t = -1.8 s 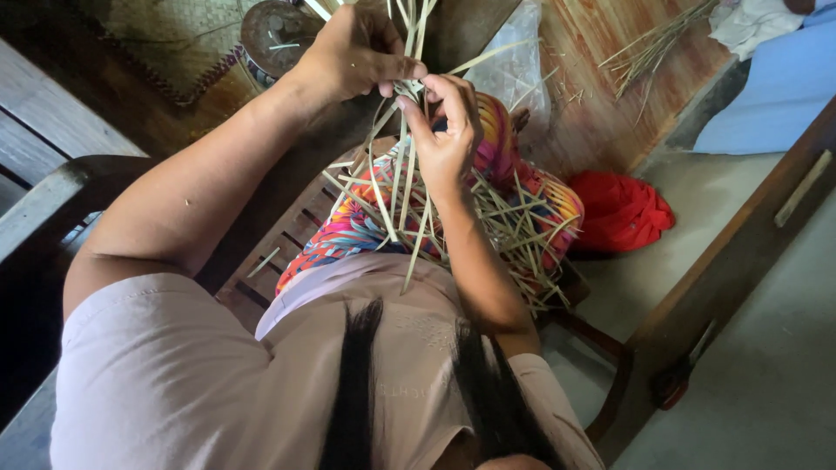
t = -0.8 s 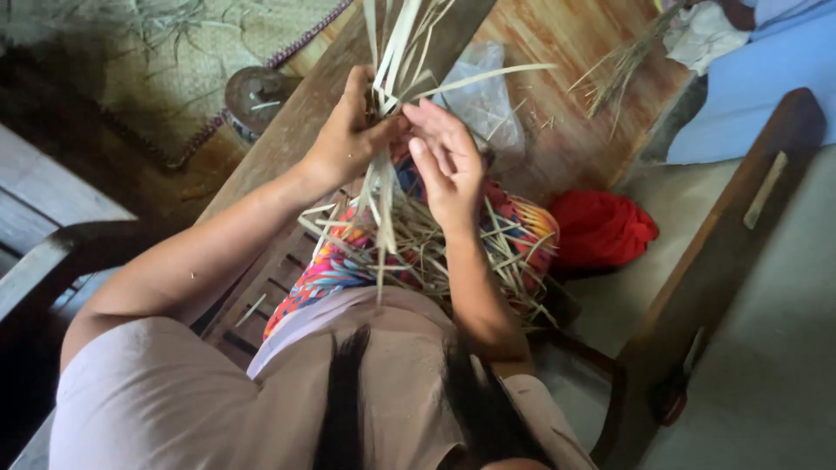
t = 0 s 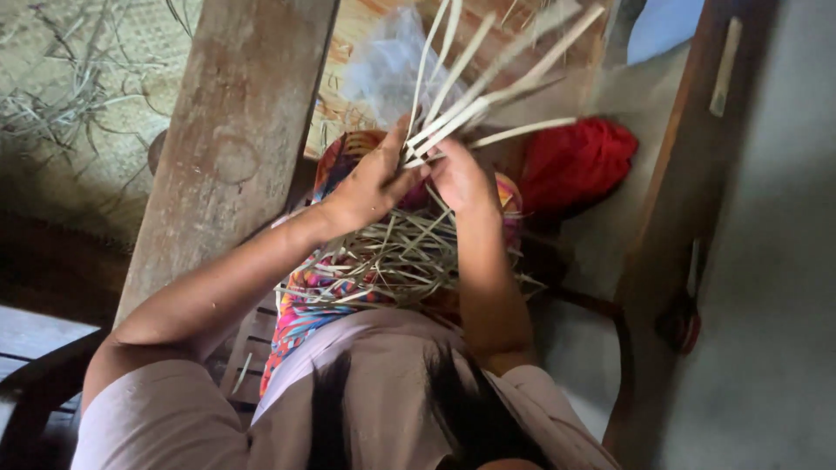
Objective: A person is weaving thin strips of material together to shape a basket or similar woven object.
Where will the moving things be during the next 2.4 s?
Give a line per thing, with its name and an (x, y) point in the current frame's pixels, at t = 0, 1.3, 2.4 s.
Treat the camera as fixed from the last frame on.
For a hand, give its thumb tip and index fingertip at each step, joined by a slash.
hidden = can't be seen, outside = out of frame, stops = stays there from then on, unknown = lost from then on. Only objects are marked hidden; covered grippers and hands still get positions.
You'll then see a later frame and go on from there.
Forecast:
partly woven bunch of pale leaf strips: (415, 151) (439, 151) (453, 184)
left hand: (430, 168)/(413, 112) (427, 185)/(429, 112) (453, 211)/(459, 167)
right hand: (438, 124)/(432, 144) (464, 106)/(452, 108) (545, 110)/(526, 124)

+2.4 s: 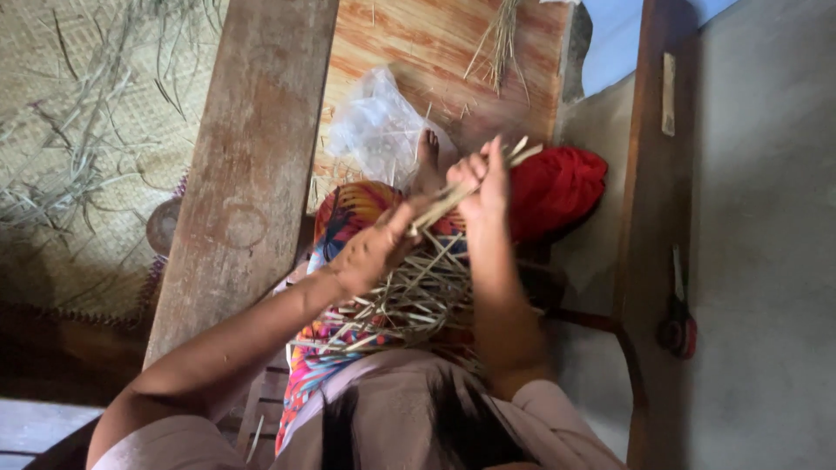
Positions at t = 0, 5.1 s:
right hand: (504, 138)/(488, 153) (527, 236)/(519, 233)

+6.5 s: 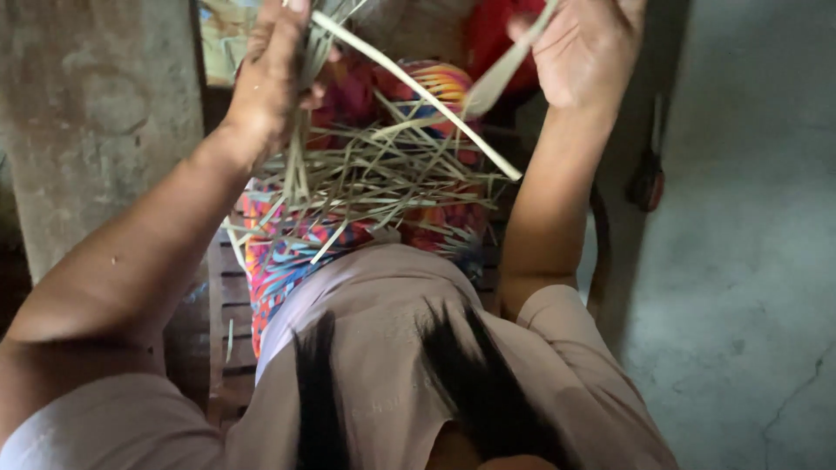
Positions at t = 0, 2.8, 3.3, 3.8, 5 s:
partly woven bunch of pale leaf strips: (315, 46) hidden (187, 224) stops

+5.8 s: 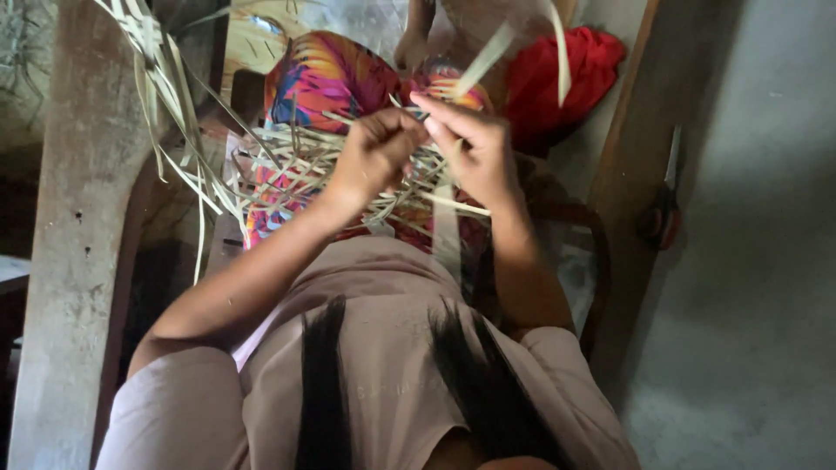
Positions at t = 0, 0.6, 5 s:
left hand: (416, 133)/(423, 135) (401, 184)/(399, 173) unknown
right hand: (433, 127)/(419, 102) (459, 121)/(447, 118) unknown

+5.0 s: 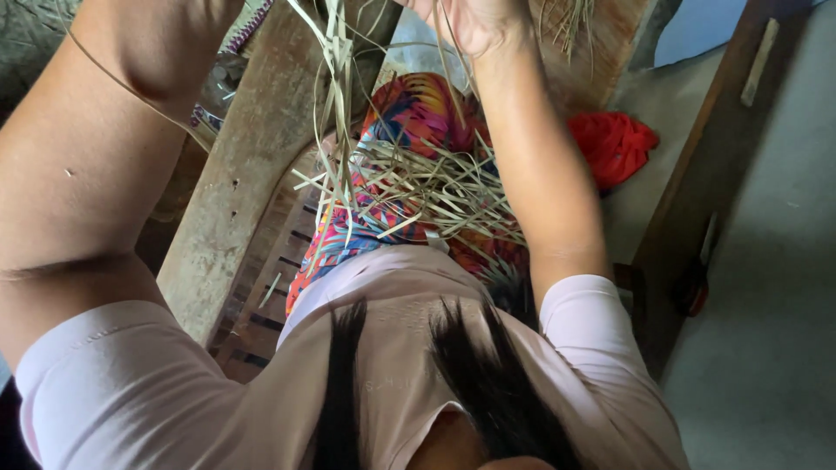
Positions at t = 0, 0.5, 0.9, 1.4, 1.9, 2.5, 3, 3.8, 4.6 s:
partly woven bunch of pale leaf strips: (337, 55) (354, 52) (358, 66) (367, 66) (365, 68) (369, 69) (371, 69) (380, 68) (380, 78)

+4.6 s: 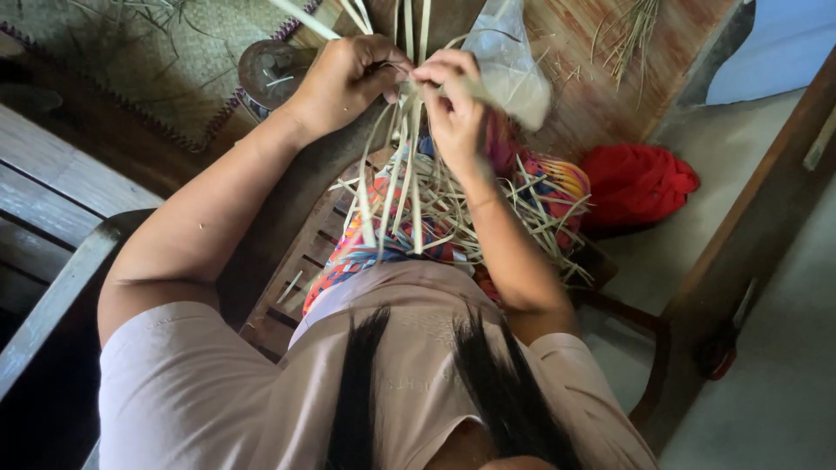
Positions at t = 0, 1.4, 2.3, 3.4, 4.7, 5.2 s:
left hand: (391, 78)/(407, 77) (392, 88)/(407, 86) (398, 95)/(406, 73) (396, 94)/(406, 86) (395, 93)/(405, 85) (393, 85)/(386, 83)
right hand: (416, 80)/(413, 75) (422, 92)/(412, 86) (437, 76)/(433, 67) (418, 96)/(420, 91) (418, 93)/(422, 84) (408, 107)/(408, 99)

